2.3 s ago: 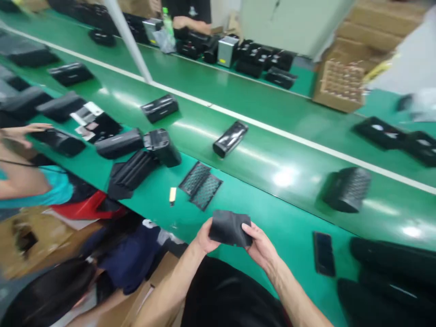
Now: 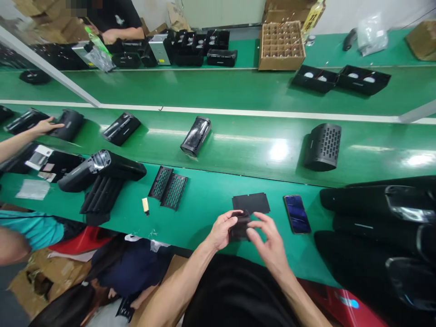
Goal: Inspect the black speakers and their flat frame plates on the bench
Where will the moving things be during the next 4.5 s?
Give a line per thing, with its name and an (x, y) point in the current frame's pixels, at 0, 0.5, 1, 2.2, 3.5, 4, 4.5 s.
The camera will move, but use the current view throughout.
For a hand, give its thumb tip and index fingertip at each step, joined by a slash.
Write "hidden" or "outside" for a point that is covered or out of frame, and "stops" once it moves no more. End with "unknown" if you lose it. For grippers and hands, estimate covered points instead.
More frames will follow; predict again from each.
black mesh sheet: (240, 227) (243, 232) (255, 227) (245, 240) (249, 248) stops
black perforated frame plate: (161, 183) (161, 183) (161, 183) (245, 234) (249, 248) stops
left hand: (240, 218)/(243, 213) (230, 217)/(232, 215) (176, 197)/(178, 198) (240, 223)/(239, 223) (227, 236)/(228, 225) (225, 239)/(229, 224) (226, 241)/(228, 223)
right hand: (248, 227)/(248, 225) (252, 222)/(254, 220) (261, 219)/(265, 218) (256, 226)/(259, 232) (266, 238)/(266, 240) (270, 242)/(268, 241) (272, 243)/(266, 237)

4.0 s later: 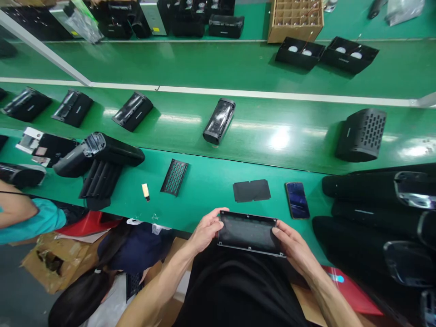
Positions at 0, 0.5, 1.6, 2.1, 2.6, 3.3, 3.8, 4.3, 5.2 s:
black mesh sheet: (249, 233) (249, 232) (248, 232) (247, 231) (244, 219) (245, 219) (245, 216) (232, 213) (205, 193)
black perforated frame plate: (249, 233) (249, 232) (248, 232) (246, 231) (243, 219) (244, 218) (245, 215) (232, 213) (206, 192)
black speaker body: (219, 121) (219, 121) (219, 121) (219, 121) (219, 121) (219, 121) (219, 121) (219, 121) (242, 122)
left hand: (225, 224)/(228, 210) (226, 225)/(228, 209) (224, 223)/(228, 209) (226, 219)/(226, 212) (221, 215)/(222, 208) (230, 224)/(226, 211) (229, 224)/(225, 210) (223, 188)/(249, 206) (189, 180)/(214, 180)
right hand: (270, 227)/(267, 226) (272, 228)/(266, 222) (270, 226)/(268, 227) (269, 224)/(265, 222) (272, 224)/(264, 219) (260, 213)/(265, 213) (264, 207)/(267, 209) (243, 192)/(246, 197) (234, 124)/(247, 118)

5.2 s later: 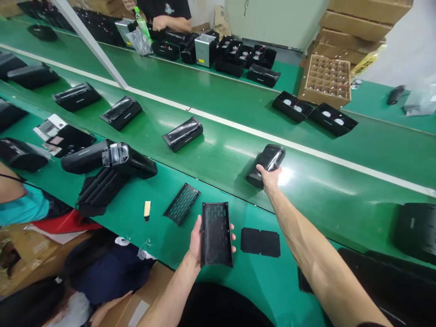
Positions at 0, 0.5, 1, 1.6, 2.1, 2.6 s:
black mesh sheet: (217, 236) (219, 243) (240, 265) hidden hidden hidden
black perforated frame plate: (217, 234) (219, 243) (239, 265) (236, 279) hidden hidden
black speaker body: (266, 165) (302, 265) (280, 301) outside outside (248, 305)
left hand: (201, 214)/(229, 223) (199, 219)/(232, 222) (224, 241)/(256, 249) (234, 265)/(259, 247) (238, 272)/(263, 254) (238, 241)/(244, 231)
right hand: (256, 164)/(269, 160) (311, 253)/(285, 218) unknown

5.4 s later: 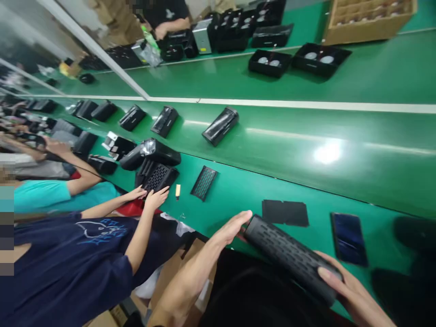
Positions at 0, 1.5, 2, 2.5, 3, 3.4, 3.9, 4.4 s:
stack of black mesh sheets: (285, 213) (278, 205) (283, 208) stops
black perforated frame plate: (290, 254) (375, 152) stops
black perforated frame plate: (204, 183) (204, 183) (204, 183) (204, 183) (272, 246) (275, 245) (279, 251) (279, 252)
black speaker body: (290, 260) (370, 154) stops
black mesh sheet: hidden (300, 203) (336, 238) (288, 248) (275, 250) (280, 249) (288, 258) (288, 257)
left hand: (232, 201)/(231, 197) (267, 206)/(264, 204) (286, 211)/(279, 203) (278, 240)/(275, 236) (260, 234)/(259, 223) (264, 230)/(259, 229) (267, 240)/(262, 228) (262, 239)/(261, 222)
right hand: (316, 256)/(310, 247) (317, 207)/(320, 213) (380, 249)/(377, 246) (306, 245)/(298, 246) (298, 252)/(303, 250) (303, 247)/(307, 252) (317, 269)/(321, 251) (321, 274)/(324, 250)

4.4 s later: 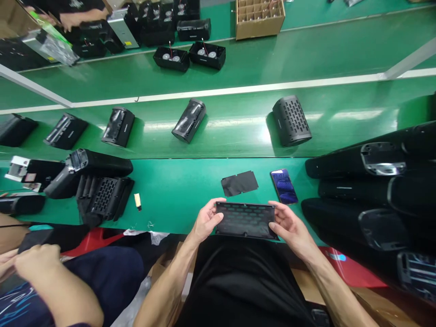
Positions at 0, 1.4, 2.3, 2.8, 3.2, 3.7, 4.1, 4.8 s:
left hand: (224, 214)/(224, 201) (220, 202)/(224, 202) (223, 200)/(227, 200) (228, 207)/(229, 201) (229, 206)/(230, 201) (228, 212)/(231, 198) (230, 216)/(231, 199) (238, 215)/(229, 203)
right hand: (268, 222)/(269, 204) (264, 210)/(268, 208) (267, 205)/(270, 203) (265, 208)/(272, 215) (270, 208)/(274, 216) (270, 210)/(273, 212) stops

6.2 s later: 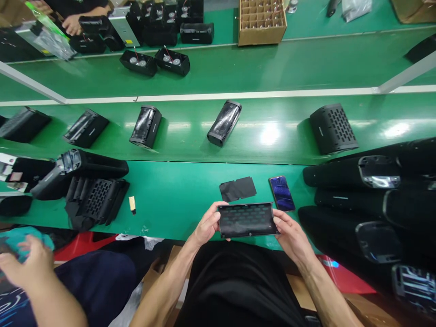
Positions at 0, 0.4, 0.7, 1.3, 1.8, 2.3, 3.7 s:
black perforated frame plate: (247, 221) (247, 220) (246, 219) (245, 216) (245, 216) (245, 216) (222, 202)
black mesh sheet: (247, 221) (247, 220) (246, 219) (245, 216) (245, 216) (245, 216) (222, 202)
left hand: (220, 212)/(227, 206) (215, 209)/(226, 208) (229, 220)/(227, 207) (227, 214)/(226, 206) (227, 213)/(225, 206) (223, 216)/(225, 205) (213, 187)/(229, 194)
right hand: (274, 216)/(269, 210) (274, 214)/(269, 208) (267, 215)/(268, 208) (268, 213)/(265, 210) (267, 213)/(265, 210) (268, 208)/(265, 206) (253, 132)/(259, 136)

